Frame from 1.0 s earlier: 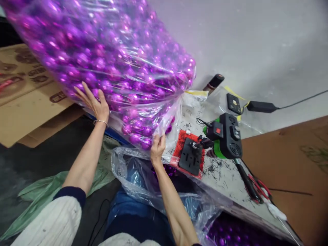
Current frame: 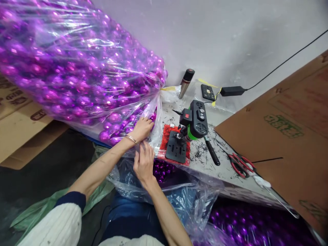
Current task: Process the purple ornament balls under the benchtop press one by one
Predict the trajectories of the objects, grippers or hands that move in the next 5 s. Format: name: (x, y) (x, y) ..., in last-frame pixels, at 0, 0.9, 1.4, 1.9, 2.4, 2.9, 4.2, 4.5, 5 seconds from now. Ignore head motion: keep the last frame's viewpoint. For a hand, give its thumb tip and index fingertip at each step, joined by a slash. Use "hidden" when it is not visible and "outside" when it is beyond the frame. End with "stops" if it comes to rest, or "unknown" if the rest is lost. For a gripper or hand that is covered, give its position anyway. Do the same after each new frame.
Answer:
black press lever handle: (212, 152) (212, 152) (212, 152) (212, 152) (212, 152) (206, 158) (206, 160) (204, 161) (212, 158)
purple ornament ball: (152, 120) (151, 119) (161, 142) (174, 142) (178, 147) (178, 147) (175, 163) hidden hidden
purple ornament ball: (143, 137) (143, 137) (143, 137) (143, 137) (143, 137) (143, 137) (143, 137) (142, 137) (161, 137)
left hand: (151, 128)/(155, 129) (156, 123)/(154, 117) (160, 138)/(161, 138) (177, 145)/(171, 138) (179, 155)/(176, 141) (180, 154)/(177, 141) (169, 164)/(169, 146) (145, 141)/(146, 138) (163, 141)/(159, 131)
right hand: (134, 155)/(136, 143) (122, 179)/(119, 172) (116, 188)/(118, 189) unknown

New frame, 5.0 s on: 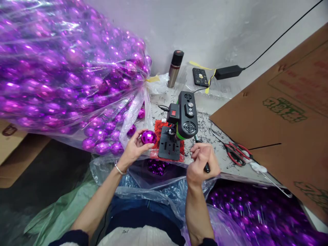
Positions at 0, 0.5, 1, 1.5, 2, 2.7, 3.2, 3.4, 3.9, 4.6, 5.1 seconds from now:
black press lever handle: (203, 160) (205, 158) (202, 159) (206, 158) (204, 156) (202, 156) (202, 156) (202, 156) (202, 156) (193, 161) (186, 161)
purple ornament ball: (149, 138) (157, 146) (164, 142) (169, 140) (173, 140) (152, 138) (160, 139) (164, 140) (171, 143) stops
left hand: (152, 143)/(147, 130) (156, 142)/(155, 139) (168, 144)/(160, 136) (168, 143)/(165, 135) (163, 147)/(162, 132) (152, 138)/(152, 135) (159, 136)/(156, 133) (168, 142)/(161, 133) (174, 148)/(169, 136) (177, 151)/(171, 137) (176, 150)/(172, 138)
right hand: (203, 148)/(191, 160) (204, 146)/(192, 159) (199, 148)/(190, 158) (201, 146)/(192, 156) (191, 149)/(198, 143) (183, 160)/(181, 157) (166, 171)/(161, 169) (166, 172)/(161, 171) (175, 173)/(170, 171) (193, 159)/(183, 164) (189, 161)/(180, 163)

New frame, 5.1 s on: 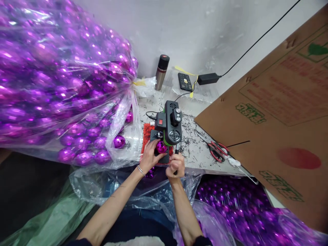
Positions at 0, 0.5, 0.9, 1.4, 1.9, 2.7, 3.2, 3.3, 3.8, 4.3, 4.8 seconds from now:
black press lever handle: (176, 164) (187, 165) (185, 164) (191, 162) (189, 163) (181, 164) (180, 164) (180, 164) (178, 164) (183, 164) (182, 163)
purple ornament ball: (161, 147) (158, 165) hidden hidden hidden hidden hidden hidden hidden hidden hidden
purple ornament ball: (119, 141) (119, 141) (117, 137) (140, 144) (154, 146) (161, 146) (161, 146) (161, 146) (162, 144) (153, 169) hidden
left hand: (165, 152)/(161, 140) (159, 170)/(155, 152) (117, 144)/(124, 134) (140, 140)/(141, 137) (158, 150)/(153, 139) (164, 151)/(159, 140) (164, 151)/(159, 140) (163, 150)/(159, 140) (163, 148)/(159, 139) (144, 150)/(142, 137) (132, 120)/(133, 111)
right hand: (178, 164)/(170, 166) (188, 155)/(178, 165) (184, 157)/(176, 166) (189, 153)/(179, 164) (186, 154)/(177, 162) (180, 162)/(172, 166) (181, 163)/(171, 166) (181, 163)/(171, 166) (179, 161)/(172, 166) (182, 156)/(174, 166) (181, 157)/(173, 165)

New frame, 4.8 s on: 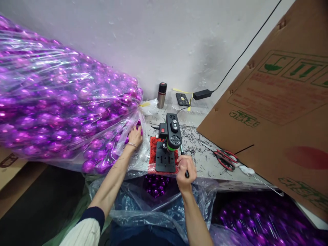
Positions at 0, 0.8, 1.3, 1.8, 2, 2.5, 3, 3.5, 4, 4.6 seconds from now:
black press lever handle: (185, 167) (188, 166) (188, 166) (189, 167) (189, 166) (189, 168) (185, 170) (185, 170) (191, 163) (187, 167)
purple ornament ball: (138, 128) (162, 157) (165, 157) (165, 156) (168, 155) (168, 156) (168, 156) (167, 156) (166, 159) hidden
left hand: (141, 136)/(141, 128) (165, 161)/(160, 151) (166, 163)/(163, 152) (168, 162)/(164, 152) (169, 162)/(167, 152) (168, 164)/(168, 153) (169, 164)/(168, 153) (169, 163)/(168, 152) (169, 167)/(168, 155) (137, 141)/(134, 134)
right hand: (183, 161)/(178, 170) (185, 159)/(179, 167) (185, 160)/(178, 166) (185, 160)/(179, 168) (185, 160)/(179, 168) (185, 162)/(179, 169) (184, 168)/(177, 172) (185, 168)/(177, 172) (189, 157)/(182, 166) (187, 160)/(179, 169)

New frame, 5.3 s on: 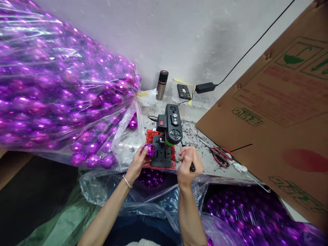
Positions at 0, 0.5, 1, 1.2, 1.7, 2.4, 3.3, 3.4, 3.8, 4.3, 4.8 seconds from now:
black press lever handle: (190, 160) (188, 162) (188, 162) (187, 163) (181, 166) (180, 165) (184, 163) (185, 164) (189, 161) stops
purple ornament ball: (150, 150) (157, 149) (163, 151) (163, 151) (164, 152) (165, 150) hidden hidden hidden hidden hidden
purple ornament ball: (133, 123) (133, 123) (133, 123) (133, 123) (133, 123) (133, 123) (133, 122) (132, 128) (148, 148) (160, 150) (160, 150)
left hand: (149, 147)/(150, 145) (160, 153)/(155, 142) (165, 156)/(161, 145) (166, 157)/(162, 145) (167, 158)/(163, 146) (167, 156)/(163, 145) (138, 125)/(132, 119) (138, 126)/(133, 123) (149, 145)/(148, 141) (163, 155)/(159, 144) (164, 155)/(158, 144)
right hand: (188, 150)/(180, 162) (186, 154)/(178, 162) (185, 155)/(177, 162) (184, 156)/(176, 164) (182, 164)/(173, 167) (181, 162)/(174, 167) (184, 156)/(176, 165) (184, 156)/(176, 165) (187, 152)/(179, 162) (185, 155)/(177, 163) (184, 155)/(177, 163)

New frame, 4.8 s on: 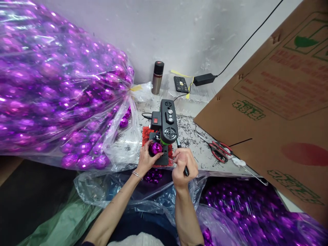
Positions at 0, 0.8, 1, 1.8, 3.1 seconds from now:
black press lever handle: (183, 163) (177, 166) (177, 166) (183, 162) (180, 162)
purple ornament ball: (155, 148) (159, 149) (160, 149) (159, 150) (159, 161)
purple ornament ball: hidden hidden hidden (117, 123) (140, 144)
left hand: (160, 152)/(154, 141) (164, 153)/(158, 143) (164, 153)/(158, 143) (166, 156)/(160, 143) (139, 138)/(142, 139)
right hand: (179, 154)/(172, 163) (176, 163)/(168, 166) (176, 163)/(168, 166) (182, 157)/(173, 164) (178, 156)/(171, 164)

